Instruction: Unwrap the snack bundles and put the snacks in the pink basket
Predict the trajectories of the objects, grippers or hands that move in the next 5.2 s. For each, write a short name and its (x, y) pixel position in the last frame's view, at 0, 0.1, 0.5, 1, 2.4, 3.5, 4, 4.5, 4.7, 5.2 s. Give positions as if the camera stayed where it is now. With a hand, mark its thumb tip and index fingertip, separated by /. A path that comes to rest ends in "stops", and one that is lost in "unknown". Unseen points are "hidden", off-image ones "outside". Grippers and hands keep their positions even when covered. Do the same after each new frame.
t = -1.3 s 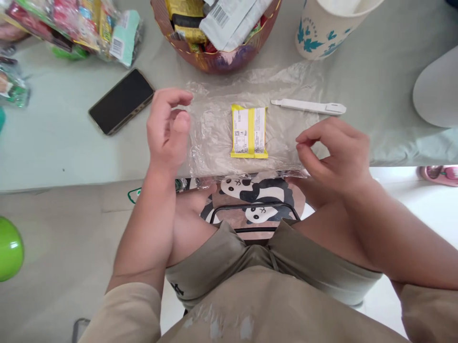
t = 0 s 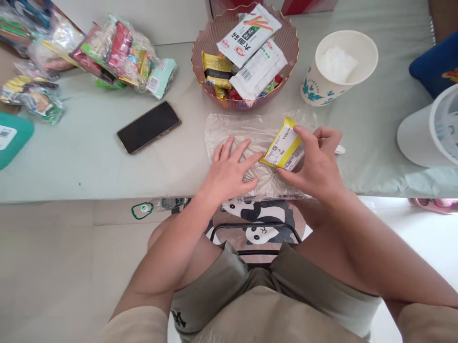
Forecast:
yellow and white snack packet: (286, 148) (292, 143) (306, 102) (265, 57) stops
clear plastic wrap: (256, 152) (257, 152) (264, 159) (264, 158) (270, 149) (262, 152) (269, 151) (267, 151) (271, 157) (277, 160)
left hand: (254, 177)/(260, 154) (255, 179)/(261, 154) (255, 181)/(261, 156) (255, 181)/(261, 157) (219, 128)/(207, 129) (208, 120)/(192, 133) (219, 130)/(200, 118) (203, 113)/(198, 120) (230, 135)/(210, 115) (227, 115)/(221, 124)
right hand: (275, 168)/(290, 128) (278, 165)/(300, 123) (287, 128)/(317, 77) (283, 100)/(299, 58) (367, 105)/(371, 101) (298, 141)/(309, 137) (314, 129)/(323, 139) unknown

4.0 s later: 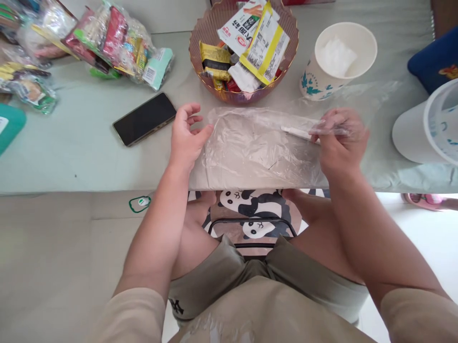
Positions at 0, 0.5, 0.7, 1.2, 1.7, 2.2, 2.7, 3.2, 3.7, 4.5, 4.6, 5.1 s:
clear plastic wrap: (266, 145) (265, 145) (268, 151) (274, 154) (273, 147) (273, 150) (268, 153) (267, 151) (263, 156) (265, 162) (264, 162) (277, 154)
left hand: (217, 123)/(198, 111) (201, 105)/(195, 112) (228, 128)/(208, 108) (225, 107)/(219, 117) (222, 126)/(219, 116) (219, 134)/(212, 115) (206, 126)/(200, 120) (226, 128)/(230, 130) (221, 131)/(218, 135) (226, 157)/(212, 128) (227, 155)/(208, 121) (219, 110)/(206, 116)

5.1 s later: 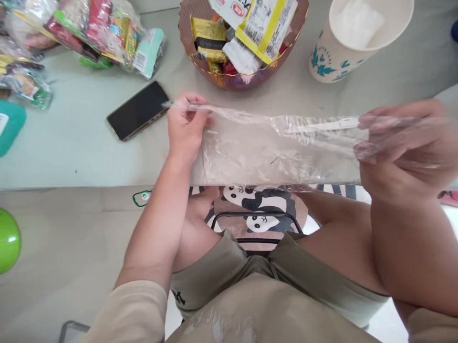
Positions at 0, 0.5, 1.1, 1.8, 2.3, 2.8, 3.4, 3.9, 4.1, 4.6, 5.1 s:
clear plastic wrap: (279, 147) (239, 148) (224, 155) (231, 164) (255, 148) (264, 147) (264, 156) (260, 162) (262, 157) (260, 146) (271, 123)
left hand: (212, 97)/(200, 104) (200, 102)/(183, 106) (198, 105)/(175, 112) (219, 110)/(198, 123) (199, 98)/(199, 102) (240, 118)/(230, 104) (249, 127)/(234, 132) (246, 132)/(233, 129) (246, 128)/(234, 122) (228, 114)/(226, 100) (251, 130)/(258, 126)
right hand: (342, 153)/(372, 170) (309, 167)/(306, 178) (283, 185)/(284, 197) (240, 155)/(246, 135) (271, 143)/(278, 127) (277, 142)/(285, 125) (296, 112)/(298, 81) (274, 133)/(298, 129) (275, 124)/(291, 104) (266, 145)/(274, 137) (299, 118)/(308, 103)

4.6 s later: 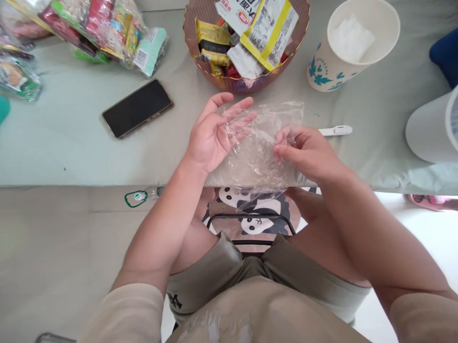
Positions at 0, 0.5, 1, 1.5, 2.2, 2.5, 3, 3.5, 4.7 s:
clear plastic wrap: (260, 149) (272, 127) (276, 131) (268, 162) (251, 136) (250, 142) (244, 134) (242, 131) (261, 151)
left hand: (231, 117)/(230, 103) (252, 133)/(259, 129) (254, 153)/(264, 164) (235, 153)/(250, 130) (219, 118)/(232, 115) (220, 115)/(234, 118) (212, 111)/(226, 113) (208, 116)/(219, 112) (230, 116)/(243, 122)
right hand: (267, 148)/(274, 141) (299, 124)/(307, 109) (312, 157)/(349, 112) (303, 180)/(345, 112) (280, 146)/(278, 136) (273, 153)/(268, 151) (273, 160)/(269, 145) (284, 147)/(279, 148) (287, 146)/(290, 129)

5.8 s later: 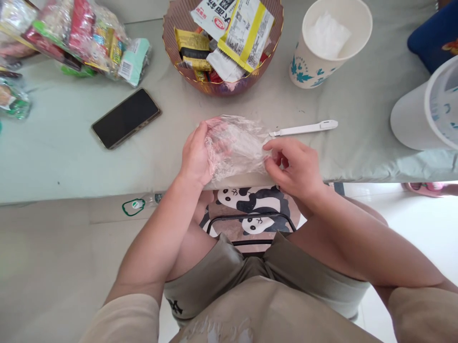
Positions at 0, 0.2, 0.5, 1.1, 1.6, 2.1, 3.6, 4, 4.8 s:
clear plastic wrap: (238, 148) (237, 148) (237, 147) (230, 130) (234, 134) (231, 132) (246, 152) (249, 134) (253, 135)
left hand: (204, 118)/(221, 121) (204, 116)/(220, 121) (200, 119)/(217, 121) (184, 115)/(198, 103) (198, 124)/(209, 111) (187, 119)/(201, 107) (234, 158)/(233, 125) (226, 143)/(215, 127) (248, 157)/(245, 143)
right hand: (269, 160)/(260, 154) (270, 159)/(260, 156) (272, 153)/(265, 151) (266, 147)/(274, 146) (275, 134)/(278, 131) (275, 134)/(280, 137) (259, 158)/(261, 150) (260, 151)/(271, 133) (259, 154)/(260, 155)

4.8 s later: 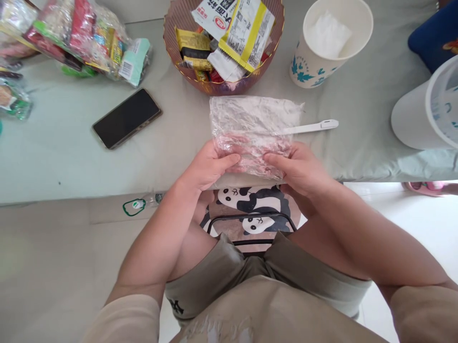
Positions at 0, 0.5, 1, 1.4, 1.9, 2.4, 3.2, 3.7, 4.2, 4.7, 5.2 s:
clear plastic wrap: (254, 134) (262, 125) (249, 146) (250, 143) (248, 135) (253, 142) (254, 143) (253, 159) (245, 148) (248, 167) (244, 165)
left hand: (249, 157)/(246, 142) (245, 153)/(236, 157) (245, 144)/(238, 152) (243, 141)/(237, 151) (245, 171)/(239, 150) (244, 164)/(242, 156) (235, 151)/(236, 142) (219, 135)/(226, 142) (233, 134)/(224, 119) (250, 146)/(241, 129) (221, 143)/(210, 125)
right hand: (260, 154)/(261, 155) (270, 143)/(272, 147) unknown

